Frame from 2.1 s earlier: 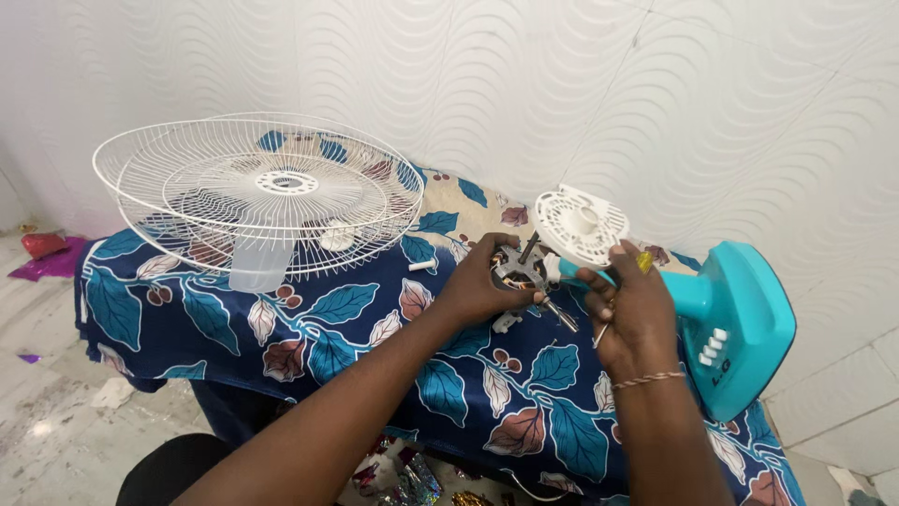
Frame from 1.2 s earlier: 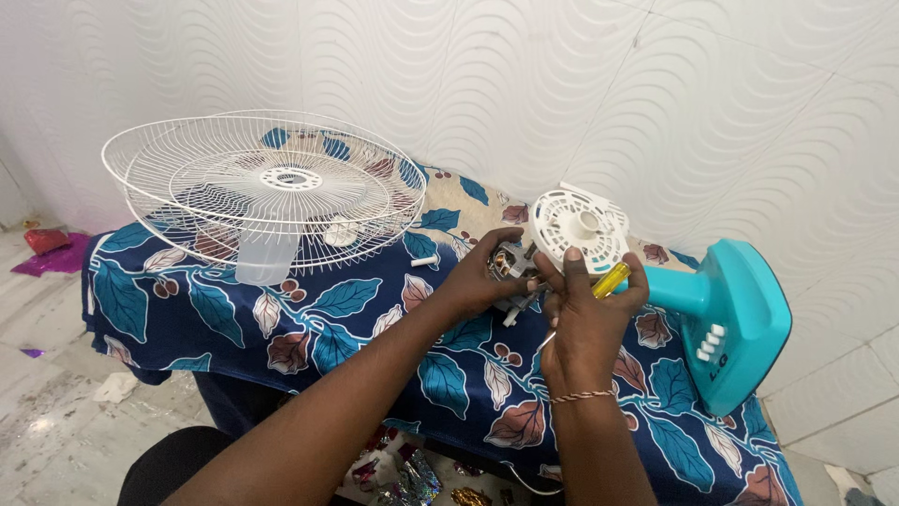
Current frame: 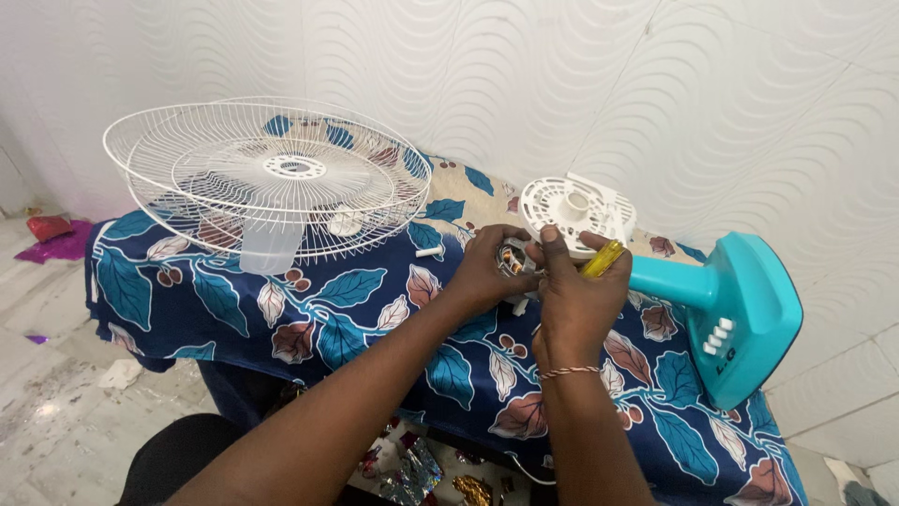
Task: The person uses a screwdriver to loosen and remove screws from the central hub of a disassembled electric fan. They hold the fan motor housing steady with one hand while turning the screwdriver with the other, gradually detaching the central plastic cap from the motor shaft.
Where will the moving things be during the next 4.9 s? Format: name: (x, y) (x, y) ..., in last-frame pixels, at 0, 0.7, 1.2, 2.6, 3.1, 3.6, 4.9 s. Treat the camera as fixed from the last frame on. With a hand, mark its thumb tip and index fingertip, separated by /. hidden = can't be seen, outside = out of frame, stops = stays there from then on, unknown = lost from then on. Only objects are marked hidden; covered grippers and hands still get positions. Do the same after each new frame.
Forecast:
round white perforated motor cap: (570, 215) (537, 249) (536, 247) (533, 238) stops
yellow-handled screwdriver: (597, 264) (574, 284) (565, 288) (568, 269) (576, 252) (564, 270) (567, 249)
left hand: (536, 283)/(516, 233) (525, 284)/(520, 207) (534, 285)/(513, 206) (538, 284)/(517, 196) (541, 282)/(507, 205) (540, 281)/(502, 209) (539, 282)/(505, 217)
right hand: (549, 228)/(584, 231) (549, 274)/(546, 264) (545, 290)/(544, 262) (557, 277)/(544, 245) (565, 256)/(557, 233) (553, 275)/(547, 244) (556, 258)/(557, 241)

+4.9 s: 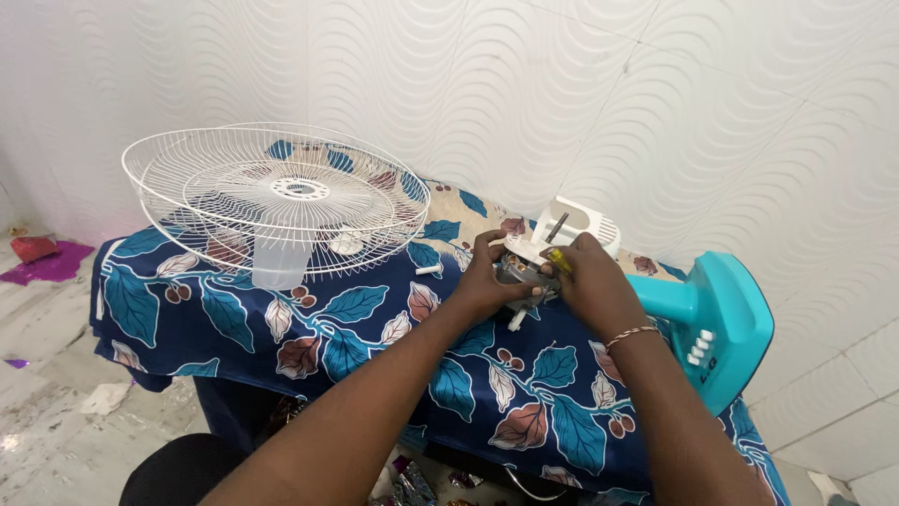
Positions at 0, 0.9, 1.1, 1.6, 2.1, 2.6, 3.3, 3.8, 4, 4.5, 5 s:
round white perforated motor cap: (532, 250) (534, 255) (533, 264) (531, 263) (532, 261) (537, 268) (534, 268) (534, 267) (536, 267) (530, 271) (535, 283)
metal fan motor with shaft: (524, 274) (519, 275) (518, 280) (518, 278) (519, 277) (524, 284) (522, 283) (523, 283) (522, 284) (519, 286) (520, 298)
yellow-handled screwdriver: (560, 263) (565, 274) (563, 270) (561, 282) (560, 279) (613, 282) (591, 295) (601, 289) (594, 277) (550, 284) (555, 316)
left hand: (535, 294)/(502, 234) (537, 302)/(515, 218) (536, 302)/(524, 245) (529, 299)/(521, 247) (532, 302)/(523, 249) (530, 309)/(518, 254) (531, 308)/(514, 248) (530, 308)/(522, 255) (527, 308)/(523, 254) (520, 314)/(520, 261) (518, 328)/(524, 275)
right hand: (551, 272)/(551, 256) (544, 275)/(540, 261) (540, 273)/(540, 262) (530, 288)/(541, 266) (532, 278)/(538, 267) (585, 278)/(586, 271) (552, 309)/(566, 266) (565, 288)/(593, 260) (561, 277)/(575, 267) (534, 285)/(545, 276) (532, 312)/(540, 300)

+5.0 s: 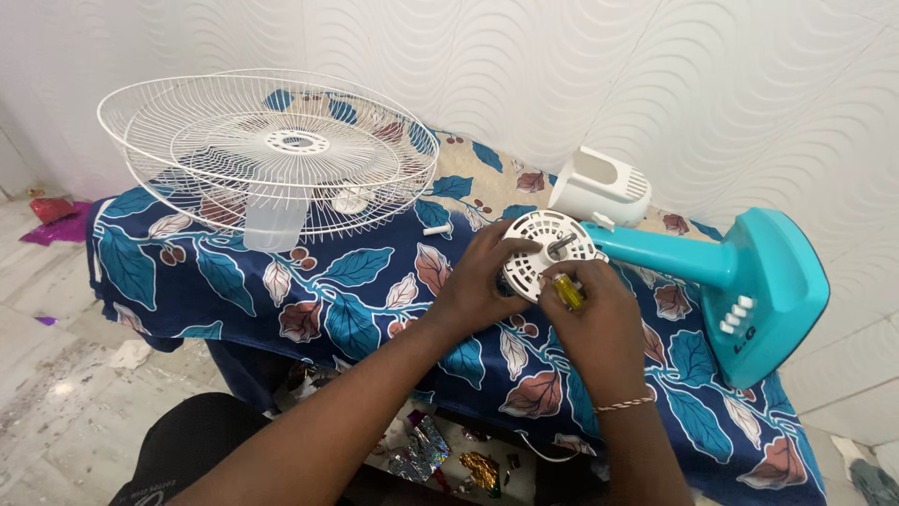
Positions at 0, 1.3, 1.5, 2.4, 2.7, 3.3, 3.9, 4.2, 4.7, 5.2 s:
round white perforated motor cap: (548, 254) (544, 249) (542, 240) (547, 234) stops
metal fan motor with shaft: (531, 271) (528, 266) (527, 259) (535, 251) stops
yellow-handled screwdriver: (569, 292) (565, 289) (564, 271) (584, 268) (581, 279) (579, 282) (579, 263) (576, 258) (591, 266) (594, 255)
left hand: (527, 303)/(535, 245) (530, 296)/(541, 232) (534, 293)/(532, 216) (544, 282)/(517, 195) (545, 289)/(513, 192) (537, 282)/(535, 203) (538, 278)/(526, 193) (538, 279)/(527, 196) (539, 276)/(539, 205) (536, 274)/(551, 211)
right hand: (543, 288)/(553, 275) (542, 295)/(549, 266) (545, 279)/(548, 253) (551, 263)/(553, 241) (544, 284)/(551, 247) (545, 285)/(549, 246) (549, 256)/(551, 241) (547, 248)/(559, 234) (571, 251)/(576, 230) (575, 241)/(579, 221)

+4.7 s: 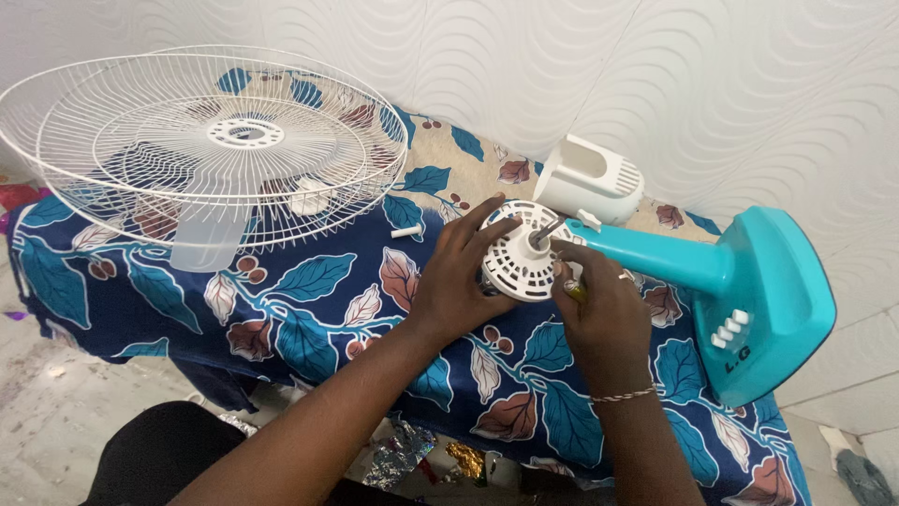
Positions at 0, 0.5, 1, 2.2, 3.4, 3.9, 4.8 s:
yellow-handled screwdriver: (575, 290) (578, 278) (593, 271) (553, 253) (569, 256) (553, 267) (601, 196)
left hand: (517, 297)/(515, 219) (514, 295)/(528, 227) (521, 288)/(526, 218) (522, 287)/(523, 211) (517, 254)/(517, 214) stops
right hand: (552, 272)/(558, 248) (556, 261)/(562, 238) (559, 246)/(571, 236) (531, 257)/(539, 241) (540, 252)/(542, 227) (533, 267)/(536, 247) (612, 171)/(634, 135)

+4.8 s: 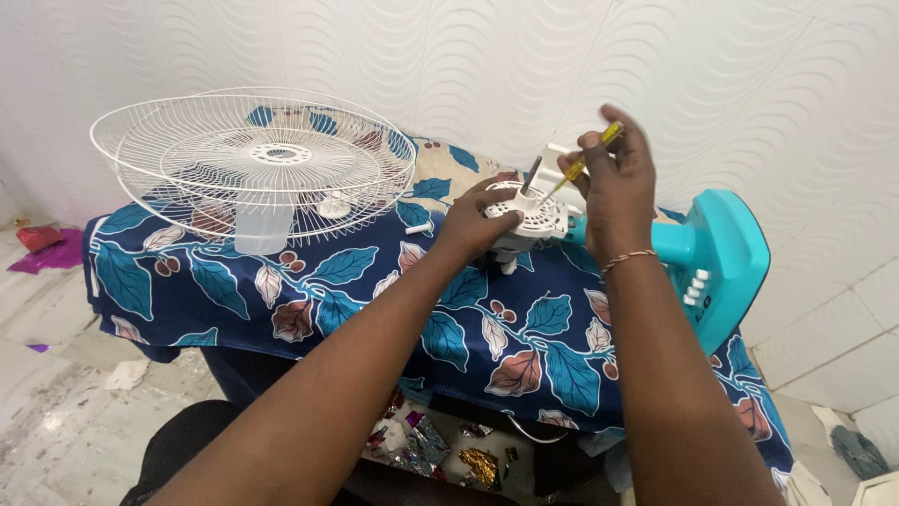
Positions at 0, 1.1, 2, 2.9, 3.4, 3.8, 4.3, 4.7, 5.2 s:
yellow-handled screwdriver: (580, 164) (554, 162) (540, 160) (532, 160) (536, 146) (551, 159) (552, 149) (543, 142) (542, 154)
left hand: (517, 221)/(513, 198) (534, 235)/(515, 198) (534, 237)/(513, 199) (538, 237)/(517, 193) (539, 239)/(523, 193) (538, 237)/(519, 197) (535, 233)/(521, 193) (536, 232)/(526, 185) (525, 252)/(512, 186)
right hand: (586, 142)/(600, 117) (551, 146)/(565, 114) (542, 147)/(536, 111) (529, 155)/(526, 120) (530, 157)/(534, 108) (542, 164)/(553, 120) (538, 156)/(556, 116) (529, 158)/(539, 113) (534, 164)/(531, 122)

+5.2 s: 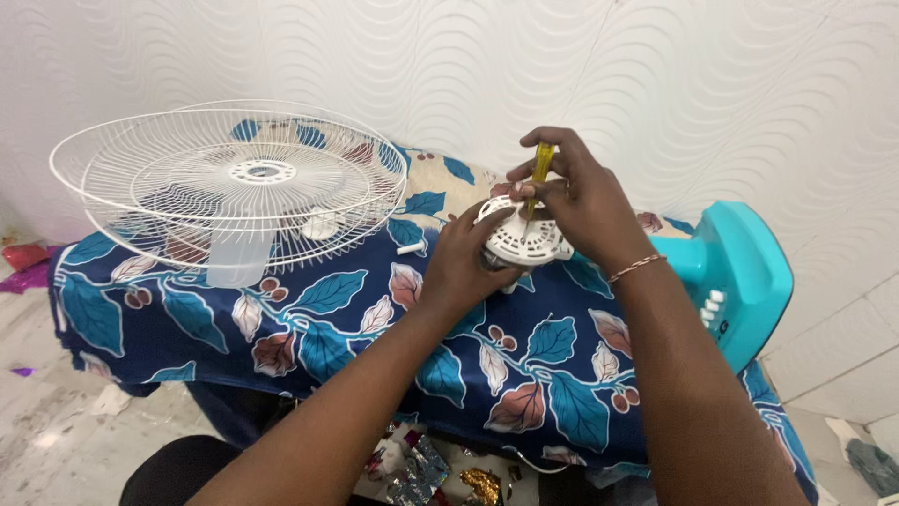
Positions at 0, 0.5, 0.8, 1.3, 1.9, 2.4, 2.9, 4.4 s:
round white perforated motor cap: (524, 232) (514, 231) (513, 229) (519, 239) (520, 233) (520, 230) (518, 237) (590, 219)
metal fan motor with shaft: (511, 253) (504, 253) (503, 249) (508, 258) (509, 252) (510, 251) (510, 257) (565, 234)
yellow-handled screwdriver: (539, 174) (550, 180) (562, 181) (573, 236) (575, 238) (593, 295) (539, 281) (595, 267)
white plastic motor housing: (589, 188) (589, 188) (589, 188) (589, 188) (589, 188) (589, 188) (589, 188) (528, 170)
left hand: (524, 276)/(509, 206) (524, 276)/(457, 191) (524, 274)/(467, 196) (517, 286)/(478, 196) (515, 284)/(489, 187) (515, 280)/(485, 200) (503, 280)/(476, 196) (517, 184)/(516, 171)
right hand: (532, 184)/(527, 139) (534, 189)/(542, 146) (545, 187)/(566, 145) (531, 286)/(562, 223) (546, 279)/(551, 216) (559, 294)/(557, 289) (500, 288)/(505, 259) (560, 256)/(570, 240)

